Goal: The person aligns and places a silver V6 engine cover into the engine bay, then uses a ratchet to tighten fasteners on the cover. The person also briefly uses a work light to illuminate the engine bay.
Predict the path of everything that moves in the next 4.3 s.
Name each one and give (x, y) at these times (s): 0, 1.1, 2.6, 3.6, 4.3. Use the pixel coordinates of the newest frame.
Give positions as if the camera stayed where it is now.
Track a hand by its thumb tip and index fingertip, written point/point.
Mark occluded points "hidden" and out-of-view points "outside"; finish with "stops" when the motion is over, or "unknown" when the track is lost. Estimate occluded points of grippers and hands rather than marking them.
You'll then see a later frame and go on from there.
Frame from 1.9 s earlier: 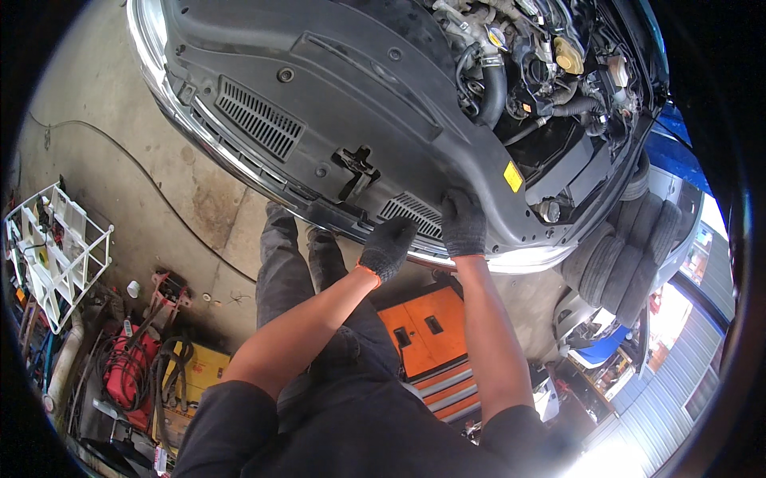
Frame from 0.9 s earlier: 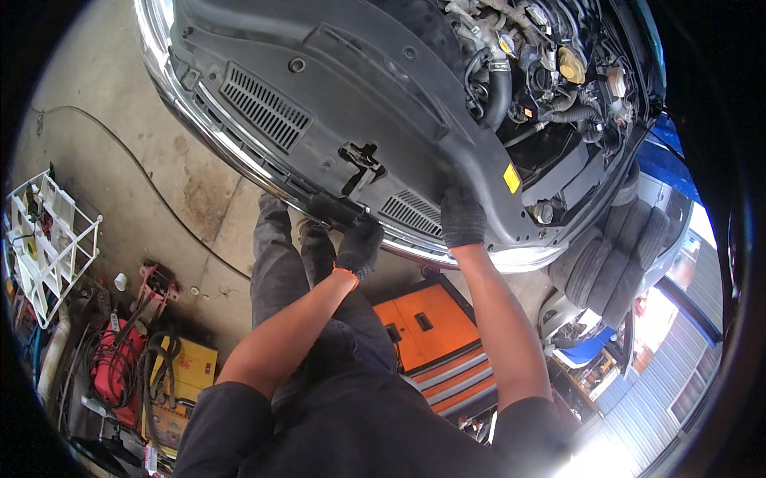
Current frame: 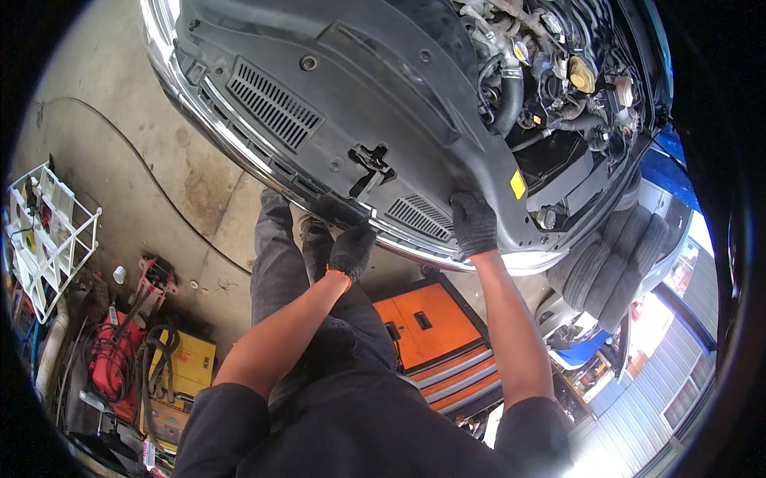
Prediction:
left hand: (372, 234)/(372, 233) (386, 240)/(385, 238) (365, 234)/(365, 237) (336, 233)/(336, 237) (327, 235)/(329, 238)
right hand: (458, 203)/(456, 198) (455, 203)/(455, 198) (453, 202)/(454, 197) (444, 193)/(444, 190) (443, 194)/(439, 190)

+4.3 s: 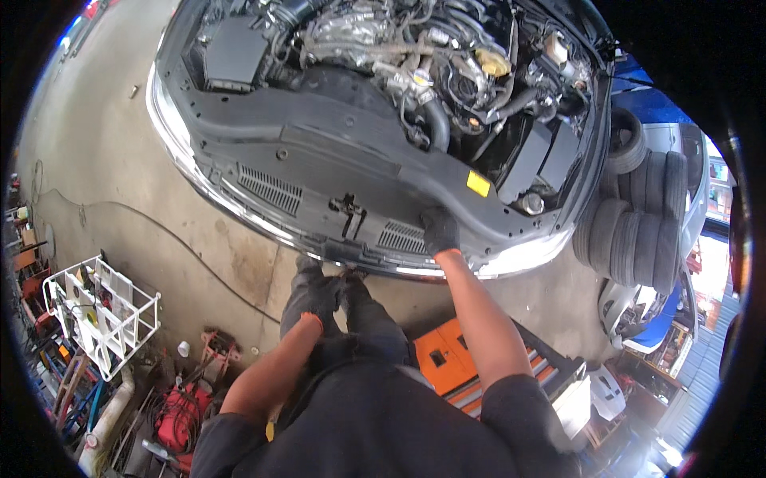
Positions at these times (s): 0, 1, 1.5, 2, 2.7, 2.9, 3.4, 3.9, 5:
left hand: (338, 273)/(343, 277) (350, 270)/(352, 259) (336, 263)/(340, 256) (329, 261)/(331, 252) (328, 265)/(330, 258) (329, 257)/(331, 247) (404, 269)/(411, 245) (433, 300)/(444, 280) (430, 282)/(439, 274)
right hand: (426, 217)/(423, 215) (425, 212)/(428, 208) (422, 214)/(430, 208) (427, 215)/(429, 205) (406, 229)/(409, 217) (400, 224)/(403, 217) (429, 279)/(436, 268) (437, 302)/(441, 286) (438, 297)/(442, 288)

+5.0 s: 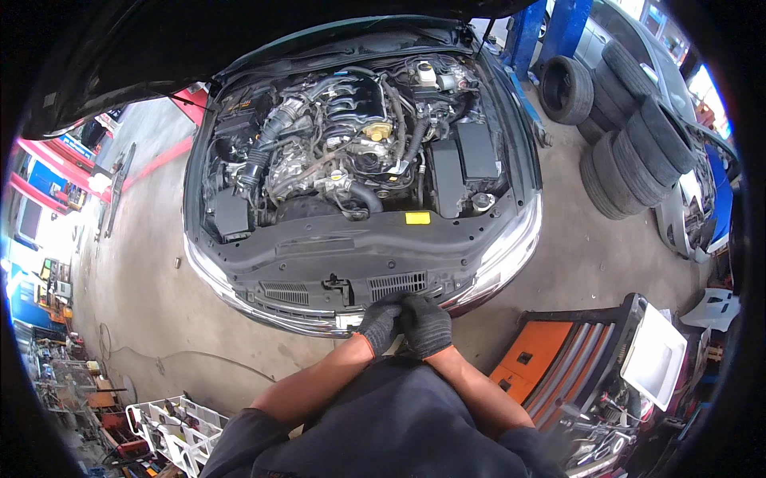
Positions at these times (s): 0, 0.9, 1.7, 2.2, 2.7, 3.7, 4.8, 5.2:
left hand: (406, 306)/(414, 298) (401, 294)/(401, 288) (399, 300)/(395, 285) (405, 310)/(399, 291) (408, 336)/(410, 319) (427, 311)/(431, 297) (415, 352)/(413, 345) (409, 346)/(406, 339)
right hand: (405, 310)/(407, 303) (409, 304)/(408, 293) (411, 298)/(410, 288) (416, 306)/(413, 295) (416, 335)/(412, 324) (435, 317)/(432, 313) (443, 289)/(441, 286) (438, 289)/(442, 284)

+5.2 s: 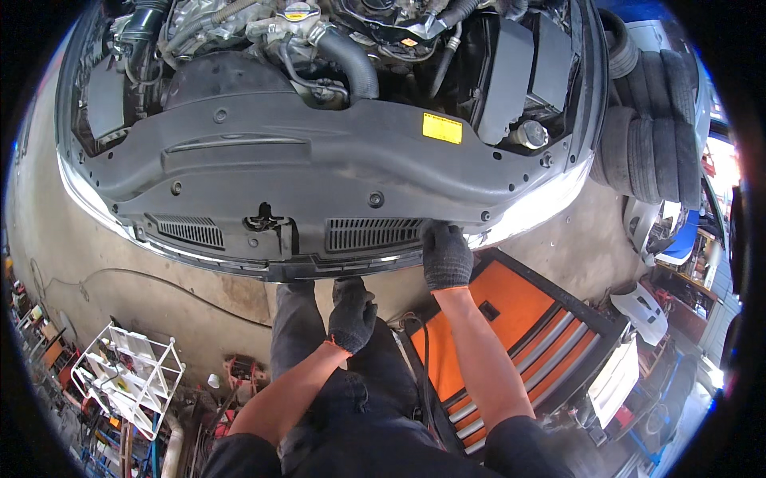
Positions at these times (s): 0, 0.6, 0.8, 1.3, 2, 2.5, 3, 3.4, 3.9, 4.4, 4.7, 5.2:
left hand: (374, 305)/(371, 295) (345, 303)/(340, 297) (336, 302)/(332, 295) (340, 302)/(335, 293) (355, 254)/(369, 257) (297, 259)/(315, 260) (336, 310)/(342, 307) (317, 251)/(314, 254) (360, 333)/(354, 325) (389, 351)/(383, 345) (401, 341)/(387, 336) (378, 394)/(369, 398)
right hand: (430, 234)/(435, 226) (433, 235)/(438, 237) (430, 236)/(436, 231) (423, 245)/(423, 243) (348, 305)/(361, 260) (282, 318)/(291, 282) (320, 350)/(345, 324) (338, 384)/(349, 373) (345, 437)/(342, 433) (425, 456)/(428, 448) outside/(460, 476) outside

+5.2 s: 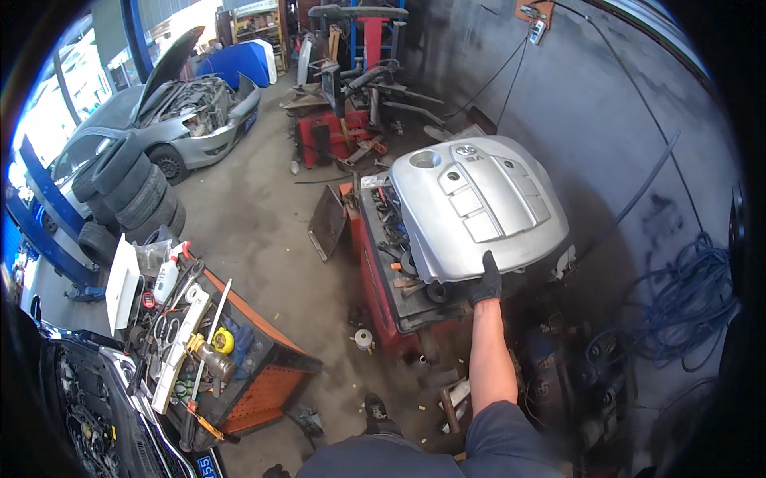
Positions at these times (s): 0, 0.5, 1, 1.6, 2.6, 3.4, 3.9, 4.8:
silver V6 engine cover: (481, 203) (492, 169) (345, 105) outside hidden hidden hidden hidden
left hand: (282, 462)/(286, 469) (283, 455)/(288, 461) (239, 464)/(245, 464) outside unknown
right hand: (487, 250)/(477, 247) (513, 212)/(504, 204) (532, 254)/(513, 220) outside/(157, 458) (98, 468)/(98, 464) (72, 432)/(76, 426) unknown

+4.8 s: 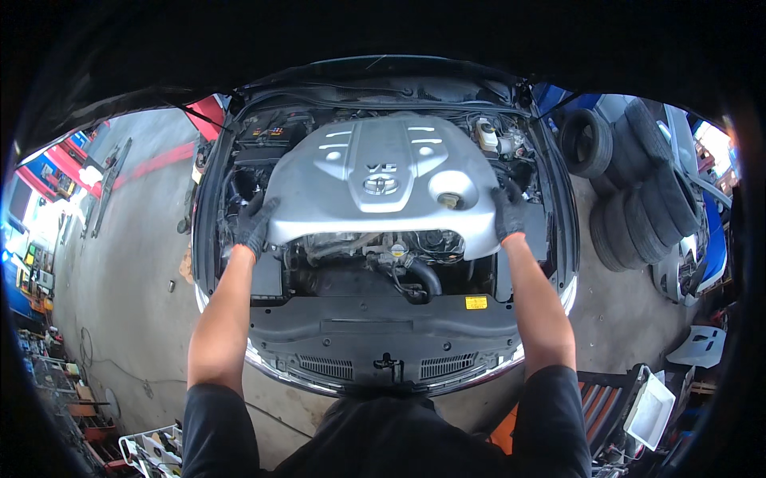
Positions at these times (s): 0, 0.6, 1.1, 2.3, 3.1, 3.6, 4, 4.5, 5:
silver V6 engine cover: (381, 171) (381, 197) (384, 195) (383, 194) stops
left hand: (280, 200)/(269, 195) (300, 234)/(292, 229) (304, 223)/(295, 220) (300, 222)/(292, 220) (308, 226)/(296, 230) (347, 201)/(335, 178) (371, 166)/(359, 144) (364, 187)/(351, 163) (369, 220)/(349, 197)
right hand: (494, 192)/(502, 181) (461, 226)/(469, 234) (461, 223)/(471, 234) (463, 219)/(473, 229) (456, 224)/(485, 213) (424, 199)/(435, 179) (376, 154)/(385, 134) (384, 170)/(390, 147) (397, 194)/(407, 170)

